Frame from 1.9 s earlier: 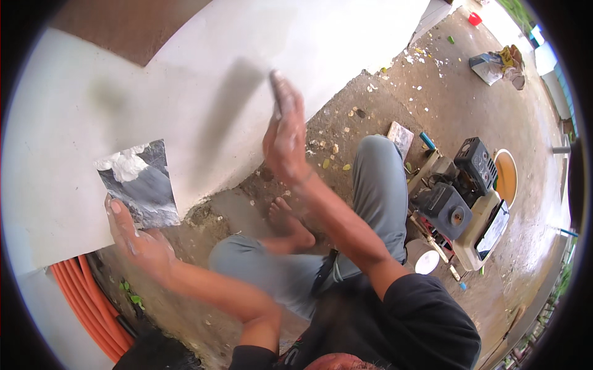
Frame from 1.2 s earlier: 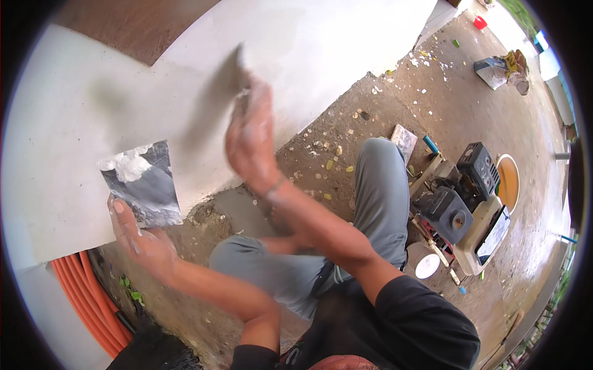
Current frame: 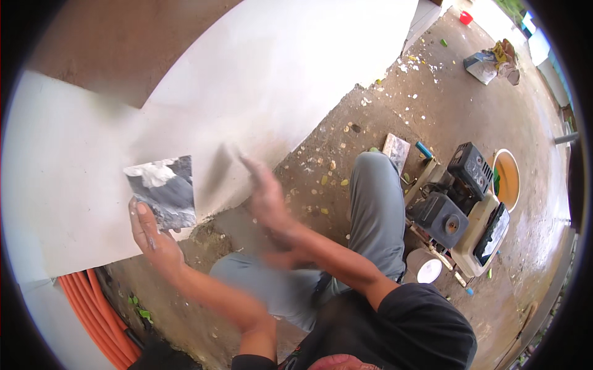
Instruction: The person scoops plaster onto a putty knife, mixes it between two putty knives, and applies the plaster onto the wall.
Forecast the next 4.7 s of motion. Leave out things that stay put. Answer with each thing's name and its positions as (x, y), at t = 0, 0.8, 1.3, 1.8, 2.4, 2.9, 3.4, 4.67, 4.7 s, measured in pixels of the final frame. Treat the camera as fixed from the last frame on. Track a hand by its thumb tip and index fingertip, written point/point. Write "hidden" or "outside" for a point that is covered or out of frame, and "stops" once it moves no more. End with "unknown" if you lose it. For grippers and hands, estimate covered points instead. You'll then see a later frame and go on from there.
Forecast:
metal putty knife: (166, 192) (254, 177) (246, 156) (227, 159) (208, 178) (214, 180) (178, 191) (154, 218) (154, 217)
metal putty knife: (237, 157) (299, 138) (280, 151) (276, 177) (221, 68) (216, 70) (226, 58) (210, 111) (199, 113)
left hand: (135, 206)/(139, 196) (218, 169)/(227, 161) (223, 149)/(227, 149) (204, 154)/(207, 153) (174, 174)/(186, 171) (180, 177)/(189, 174) (144, 194)/(154, 186) (117, 225)/(123, 212) (116, 225)/(122, 212)
right hand: (252, 175)/(245, 154) (310, 152)/(300, 139) (305, 173)/(290, 148) (295, 177)/(281, 162) (239, 86)/(209, 78) (232, 88)/(204, 78) (240, 83)/(226, 52) (229, 138)/(200, 124) (220, 134)/(190, 121)

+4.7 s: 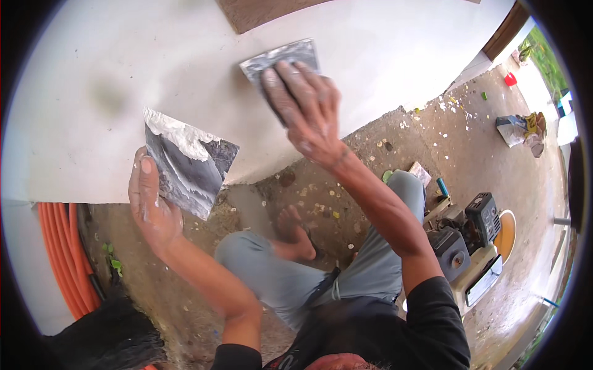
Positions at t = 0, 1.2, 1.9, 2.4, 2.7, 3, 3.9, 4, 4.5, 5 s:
metal putty knife: (187, 165) (175, 153) (162, 153) (173, 150) (161, 164) (178, 152) (193, 144) (200, 143) (217, 124) (295, 152)
metal putty knife: (281, 74) (305, 109) (320, 74) (337, 74) (310, 83) (291, 92) (329, 44) (285, 92) (273, 128) (354, 155)
left hand: (140, 159)/(146, 148) (130, 152)/(143, 137) (127, 154)/(139, 133) (136, 145)/(148, 126) (124, 163)/(140, 142) (137, 152)/(157, 129) (149, 144)/(168, 121) (159, 138)/(175, 116) (179, 125)/(183, 106) (289, 138)/(296, 136)
right hand: (290, 104)/(271, 77) (311, 128)/(297, 108) (318, 100)/(321, 65) (328, 89)/(332, 70) (316, 110)/(319, 76) (295, 118)/(290, 89) (326, 81)/(331, 42) (297, 118)/(293, 84) (281, 151)/(275, 123) (368, 186)/(361, 168)

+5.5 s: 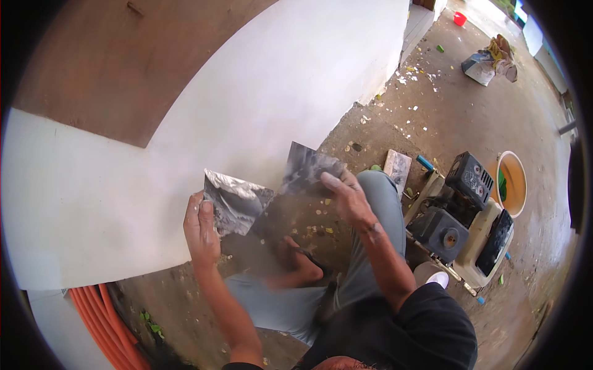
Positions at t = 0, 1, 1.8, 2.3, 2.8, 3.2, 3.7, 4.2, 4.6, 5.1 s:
metal putty knife: (234, 202) (240, 193) (261, 204) (255, 200) (273, 209) (248, 192) (270, 219) (220, 221) stops
metal putty knife: (310, 171) (295, 192) (285, 185) (289, 174) (284, 163) (313, 184) (290, 187) (305, 189) stops
left hand: (207, 199)/(214, 192) (213, 191)/(220, 186) (257, 203)/(255, 191) (235, 198)/(237, 191) (246, 200)/(256, 189) (226, 192)/(230, 185) (261, 208)/(262, 199) (201, 221)/(203, 218) stops
right hand: (328, 175)/(316, 161) (316, 195)/(307, 184) (303, 183)/(294, 182) (325, 187)/(309, 173) (302, 186)/(294, 180) (332, 187)/(325, 178) (306, 187)/(298, 181) (316, 192)/(313, 183) (311, 190)/(312, 185) (310, 189)/(310, 186)

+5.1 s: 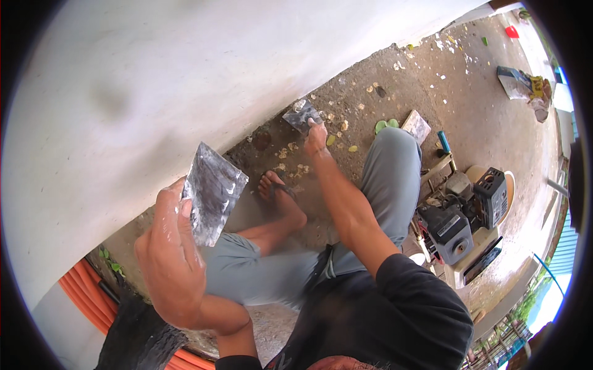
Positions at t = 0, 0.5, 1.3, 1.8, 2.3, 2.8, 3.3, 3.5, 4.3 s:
metal putty knife: (214, 192) (226, 190) (214, 197) (227, 193) (220, 192) (219, 188) (215, 198) (227, 192) (221, 187)
metal putty knife: (303, 117) (307, 103) (306, 107) (305, 103) (300, 85) (317, 108) (302, 107) (306, 103) (341, 62)
left hand: (177, 200)/(182, 188) (192, 204)/(196, 186) (185, 208)/(186, 190) (195, 197)/(196, 186) (192, 190)/(192, 181) (189, 188)/(186, 181) (186, 202)/(186, 192) (199, 193)/(199, 183) (199, 177)/(194, 178)
right hand: (310, 119)/(311, 114) (302, 100)/(302, 96) (311, 109)/(313, 112) (308, 99)/(307, 98) (307, 82)/(304, 73) (321, 108)/(320, 108) (307, 104)/(303, 103) (310, 99)/(308, 96) (378, 79)/(360, 50)

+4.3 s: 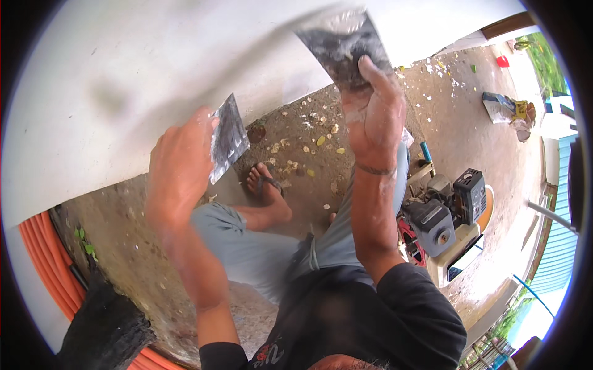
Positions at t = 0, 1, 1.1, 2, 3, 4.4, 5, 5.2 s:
metal putty knife: (228, 139) (242, 140) (245, 141) (244, 141) (217, 136) (211, 138) (227, 135) (208, 150)
metal putty knife: (344, 48) (307, 95) (312, 88) (293, 65) (285, 74) (321, 46) (322, 109) (300, 110)
left hand: (212, 124)/(204, 129) (222, 132)/(217, 133) (226, 130)/(218, 135) (225, 121)/(215, 131) (199, 112)/(189, 124) (196, 114)/(184, 128) (204, 116)/(194, 128) (188, 132)/(181, 141)
right hand: (369, 61)/(358, 42) (311, 92)/(309, 88) (319, 86)/(315, 83) (279, 86)/(295, 61) (283, 100)/(297, 76) (310, 66)/(317, 48) (321, 108)/(319, 108) (306, 109)/(304, 110)

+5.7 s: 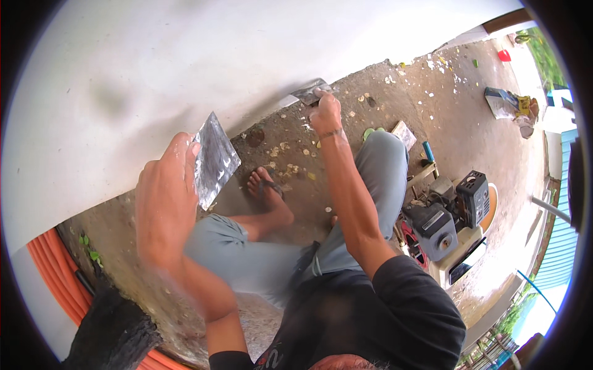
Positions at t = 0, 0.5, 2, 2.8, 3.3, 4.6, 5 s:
metal putty knife: (214, 160) (223, 161) (224, 156) (196, 157) (197, 164) (311, 172) (312, 217)
metal putty knife: (313, 92) (375, 27) (310, 54) (276, 62) (296, 57) (347, 70) (452, 208)
left hand: (192, 146)/(186, 155) (202, 147)/(197, 153) (207, 135)/(199, 144) (172, 139)/(171, 145) (177, 141)/(171, 155) (301, 159)/(295, 160) (306, 223)/(300, 206)
right hand: (317, 89)/(314, 86) (396, 44)/(385, 21) (324, 45)/(317, 39) (264, 94)/(278, 66) (284, 77)/(291, 61) (351, 103)/(344, 75) (468, 244)/(463, 223)

